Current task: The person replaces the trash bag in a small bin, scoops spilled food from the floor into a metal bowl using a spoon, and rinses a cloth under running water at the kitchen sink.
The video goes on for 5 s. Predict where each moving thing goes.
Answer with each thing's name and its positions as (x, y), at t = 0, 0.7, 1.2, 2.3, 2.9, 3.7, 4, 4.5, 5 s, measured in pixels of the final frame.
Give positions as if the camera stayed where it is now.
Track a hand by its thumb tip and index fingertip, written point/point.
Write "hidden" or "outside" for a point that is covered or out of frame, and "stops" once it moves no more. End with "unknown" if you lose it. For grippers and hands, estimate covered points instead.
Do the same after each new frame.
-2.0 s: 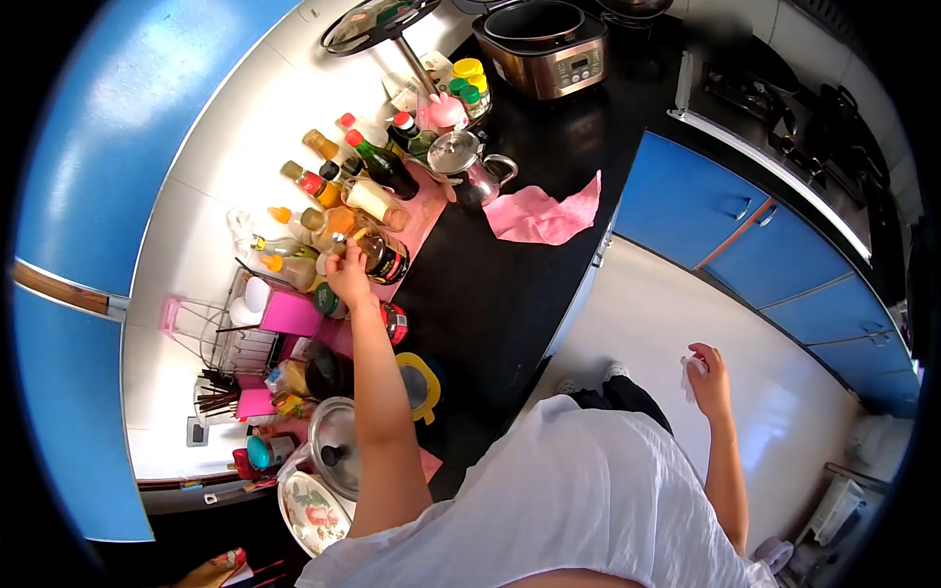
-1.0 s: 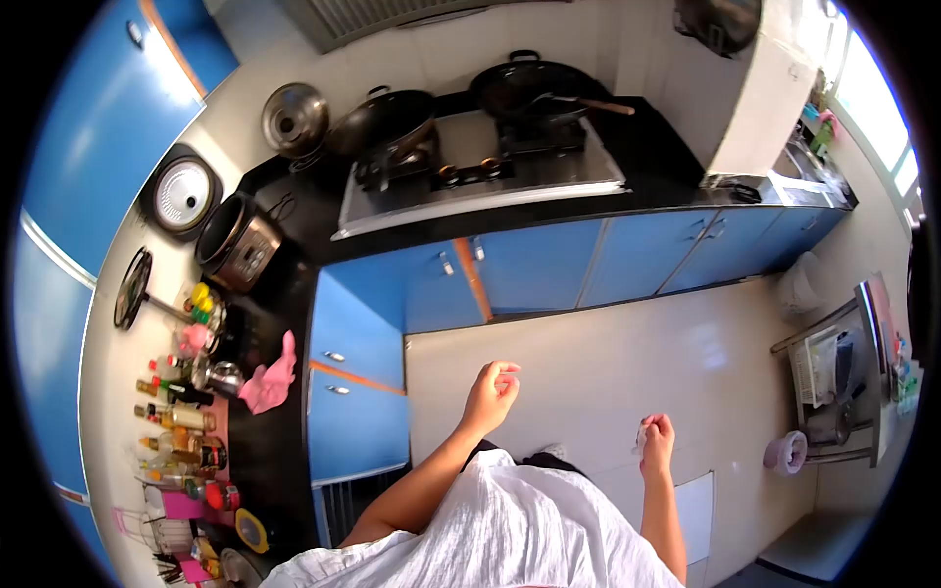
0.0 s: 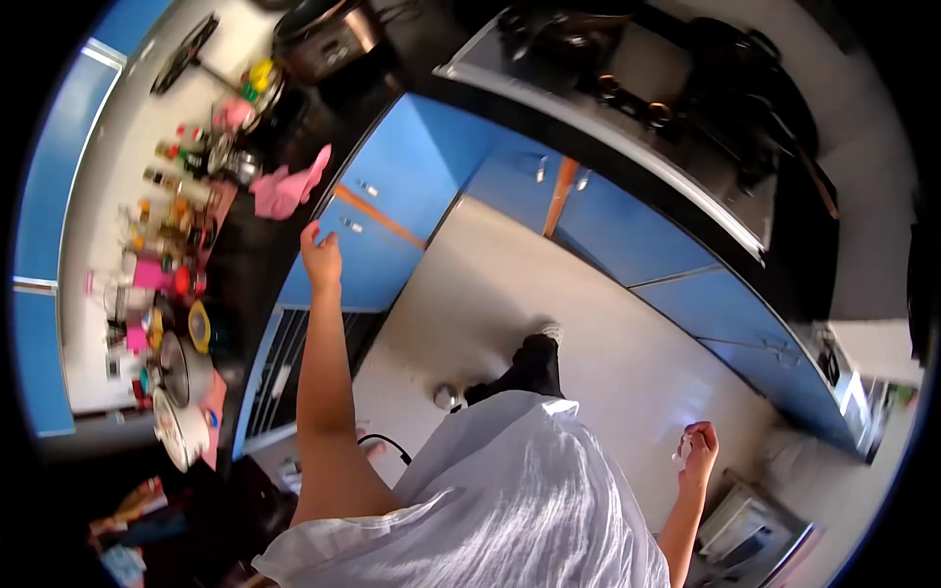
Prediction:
pink cloth: (288, 188) (288, 188) (288, 188) (740, 439) (802, 470) (791, 540) (794, 546) (814, 506) (881, 414)
crumpled white tissue: (684, 447) (672, 402) (643, 377) (649, 478) (679, 515) (652, 575) (666, 567) stops
left hand: (332, 235)/(318, 225) (331, 312)/(321, 304) (290, 243)/(275, 236) (767, 420)/(758, 429) (818, 458)/(810, 471) (809, 532)/(801, 535) (810, 538)/(804, 538) (828, 490)/(821, 494) (864, 422)/(864, 418)
right hand: (694, 434)/(691, 433) (673, 381)/(669, 380) (642, 362)/(638, 360) (690, 513)/(702, 503) (722, 540)/(726, 536) outside (725, 570)/(722, 565) (821, 515)/(821, 508) (868, 441)/(874, 432)

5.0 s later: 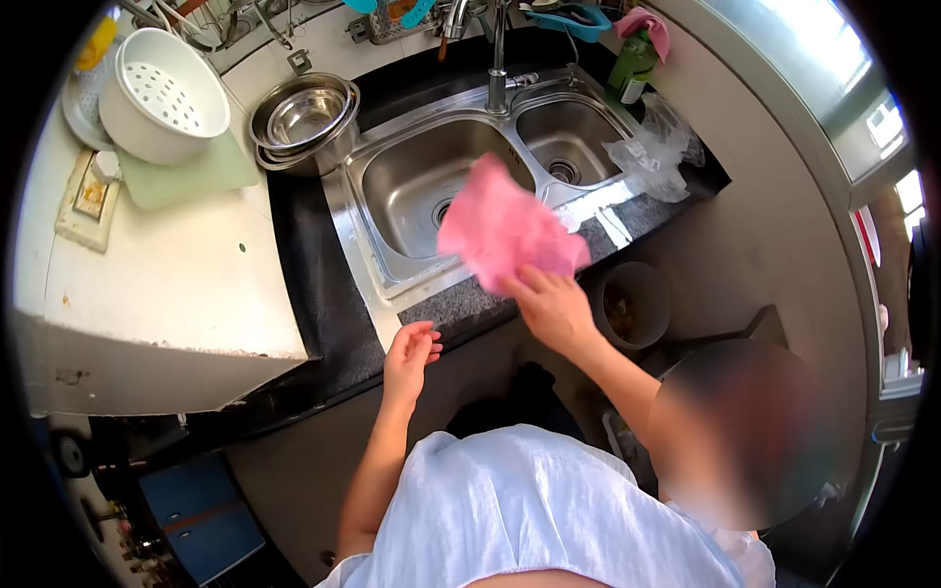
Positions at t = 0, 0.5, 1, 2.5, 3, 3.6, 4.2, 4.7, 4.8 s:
pink cloth: (504, 228) (494, 255) (519, 250) (505, 275) (505, 275) (505, 275) hidden hidden hidden
empty clear plastic bag: (656, 150) (656, 150) (656, 145) (589, 289) (562, 483) (549, 474) (539, 485) stops
small lavender trash bin: (615, 514) (615, 514) (615, 514) (615, 514) (615, 514) (615, 514) (600, 513) (573, 502) (573, 501)
clear trash bag with food scraps: (618, 515) (618, 515) (618, 515) (618, 515) (618, 515) (618, 515) (600, 513) (572, 500) (572, 499)
left hand: (427, 337)/(431, 325) (488, 272)/(479, 246) (495, 263)/(480, 238) (553, 371)/(565, 320) (550, 512)/(557, 488) (551, 478)/(548, 469) (514, 463)/(502, 457) (565, 481)/(564, 478) (564, 480)/(564, 477)
right hand: (527, 302)/(512, 281) (542, 274)/(524, 255) (672, 148)/(688, 146) (589, 378)/(605, 358) (545, 527)/(558, 515) (585, 546)/(588, 544) (589, 532)/(592, 528) (583, 521)/(579, 518) (586, 518)/(583, 515)

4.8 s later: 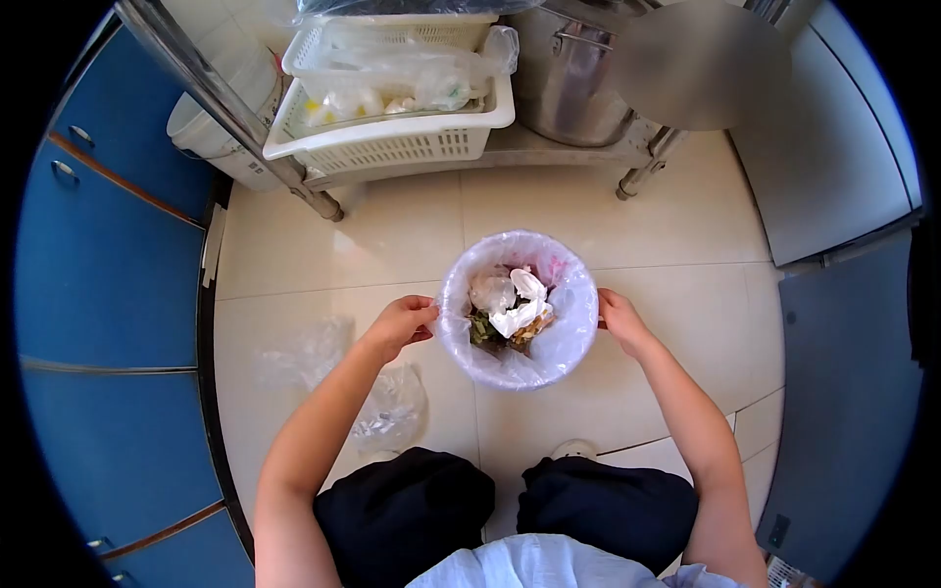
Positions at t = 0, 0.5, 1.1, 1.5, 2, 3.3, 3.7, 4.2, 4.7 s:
small lavender trash bin: (518, 310) (522, 350) (522, 350) (522, 350) (522, 350) (522, 350) (522, 350) (532, 342) (533, 339)
clear trash bag with food scraps: (516, 310) (512, 308) (518, 330) (531, 347) (530, 353) (610, 360) (598, 360) (692, 303) (708, 237)
left hand: (436, 309)/(440, 305) (440, 286)/(438, 278) (475, 313)/(474, 294) (491, 347)/(524, 314) (483, 362)/(484, 344) (418, 277)/(425, 223) (424, 311)/(427, 296) (447, 333)/(447, 327) (460, 348)/(451, 330)
right hand: (594, 293)/(585, 299) (603, 299)/(603, 297) (599, 312)/(598, 299) (554, 283)/(530, 277) (595, 347)/(592, 306) (726, 273)/(718, 243) (722, 263)/(703, 219) (880, 204)/(863, 174) (853, 163)/(842, 152)

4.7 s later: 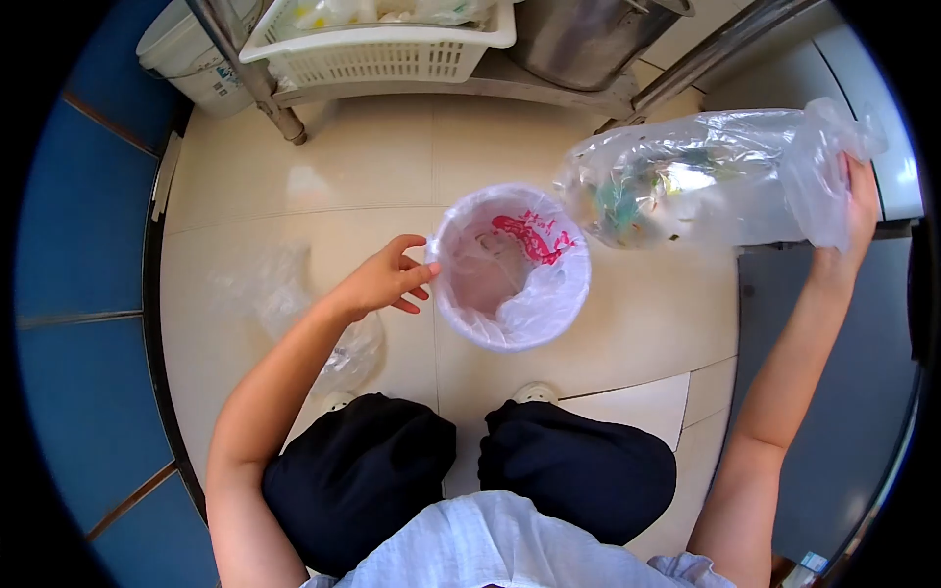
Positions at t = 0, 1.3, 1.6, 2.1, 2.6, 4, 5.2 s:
empty clear plastic bag: (301, 312) (301, 312) (301, 312) (301, 312) (301, 312) (438, 100) (516, 314)
clear trash bag with food scraps: (706, 179) (654, 144) stops
tiny dark food scrap: hidden (583, 241) (583, 241) (581, 240) (724, 136) hidden hidden
left hand: (441, 268)/(426, 251) (287, 257)/(285, 241) (294, 253)/(292, 238) (305, 258)/(300, 242) (304, 253)/(298, 237) (371, 199)/(434, 150) (456, 381)/(493, 362)
right hand: (845, 148)/(835, 137) (693, 127)/(696, 130) (678, 207)/(692, 202) (570, 249)/(576, 244) (704, 144)/(707, 136) (623, 200)/(664, 118) (616, 308)/(609, 295)

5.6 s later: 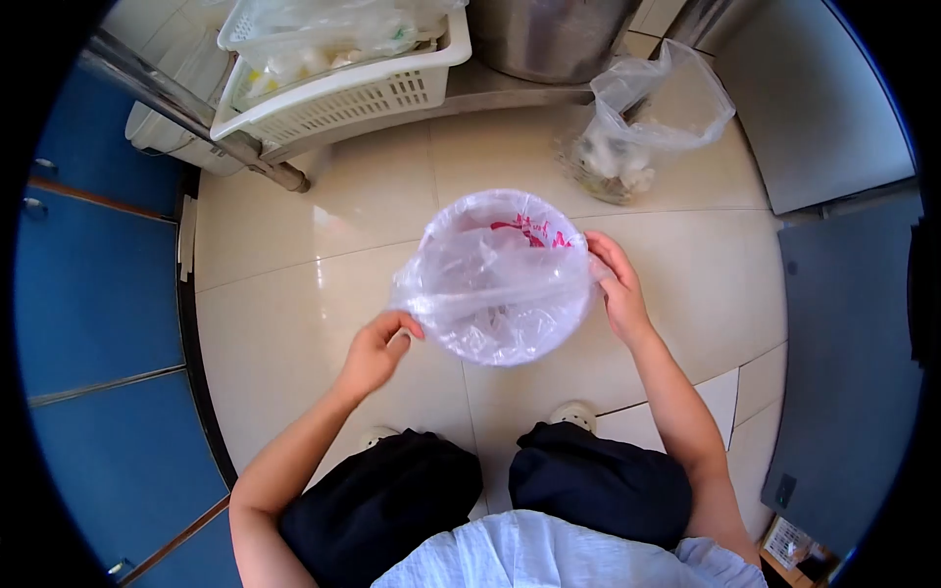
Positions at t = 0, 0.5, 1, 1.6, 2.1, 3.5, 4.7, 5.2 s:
empty clear plastic bag: (497, 291) (473, 257) (446, 248) (466, 277) (466, 272) (400, 191) stops
small lavender trash bin: (501, 276) (501, 276) (501, 276) (465, 275) (467, 274) (405, 199) stops
clear trash bag with food scraps: (641, 123) (641, 123) (641, 123) (641, 123) (641, 123) (614, 120) (407, 293) (493, 398)
left hand: (411, 344)/(415, 334) (374, 265)/(369, 254) (364, 220)/(378, 200) (400, 230)/(412, 238) (412, 325)/(423, 317) (427, 348)/(440, 331) (433, 377)/(433, 326) (463, 435)/(473, 394)
right hand: (594, 265)/(588, 240) (567, 247)/(560, 196) (546, 229)/(533, 223) (515, 227)/(512, 236) (539, 276)/(532, 274) (684, 116)/(684, 106) (280, 387)/(268, 375) (471, 316)/(471, 295)

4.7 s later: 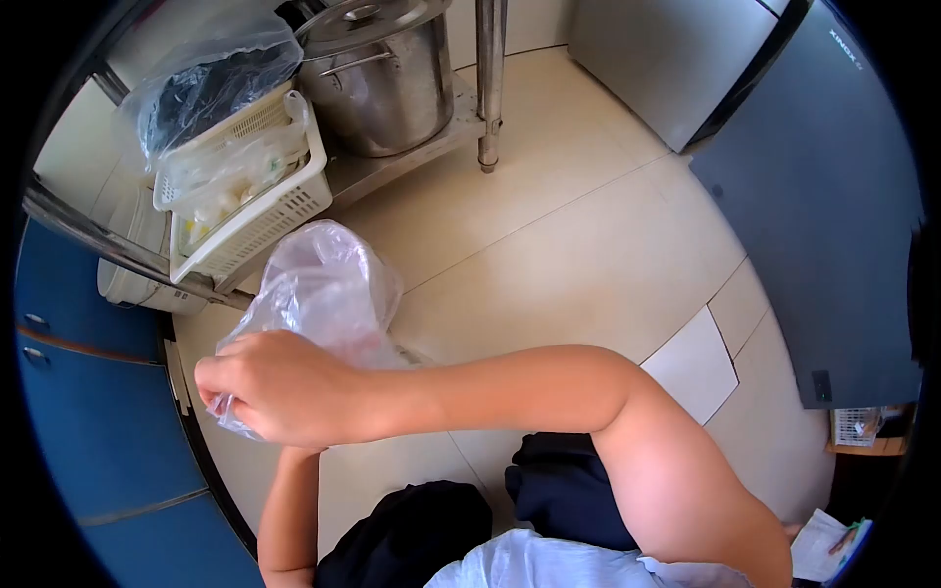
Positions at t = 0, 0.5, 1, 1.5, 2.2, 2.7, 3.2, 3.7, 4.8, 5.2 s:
clear trash bag with food scraps: (301, 338) (382, 401) (480, 358) (508, 297) (458, 349) (434, 372) (430, 309) (469, 300) (487, 309) (338, 250)
left hand: (373, 410)/(367, 374) (410, 449)/(409, 414) (444, 374)/(440, 340) (494, 286)/(495, 263) (467, 360)/(476, 337) (438, 363)/(432, 337) (446, 304)/(433, 286) (494, 302)/(470, 293) (529, 331)/(525, 302) (261, 242)/(286, 230)
right hand: (234, 403)/(227, 397) (345, 341)/(338, 326) (545, 343)/(540, 325) (458, 327)/(443, 319) (473, 289)/(458, 277) (450, 315)/(450, 304) (473, 305)/(472, 293) (493, 327)/(498, 297) (535, 303)/(533, 282) (580, 232)/(575, 239)

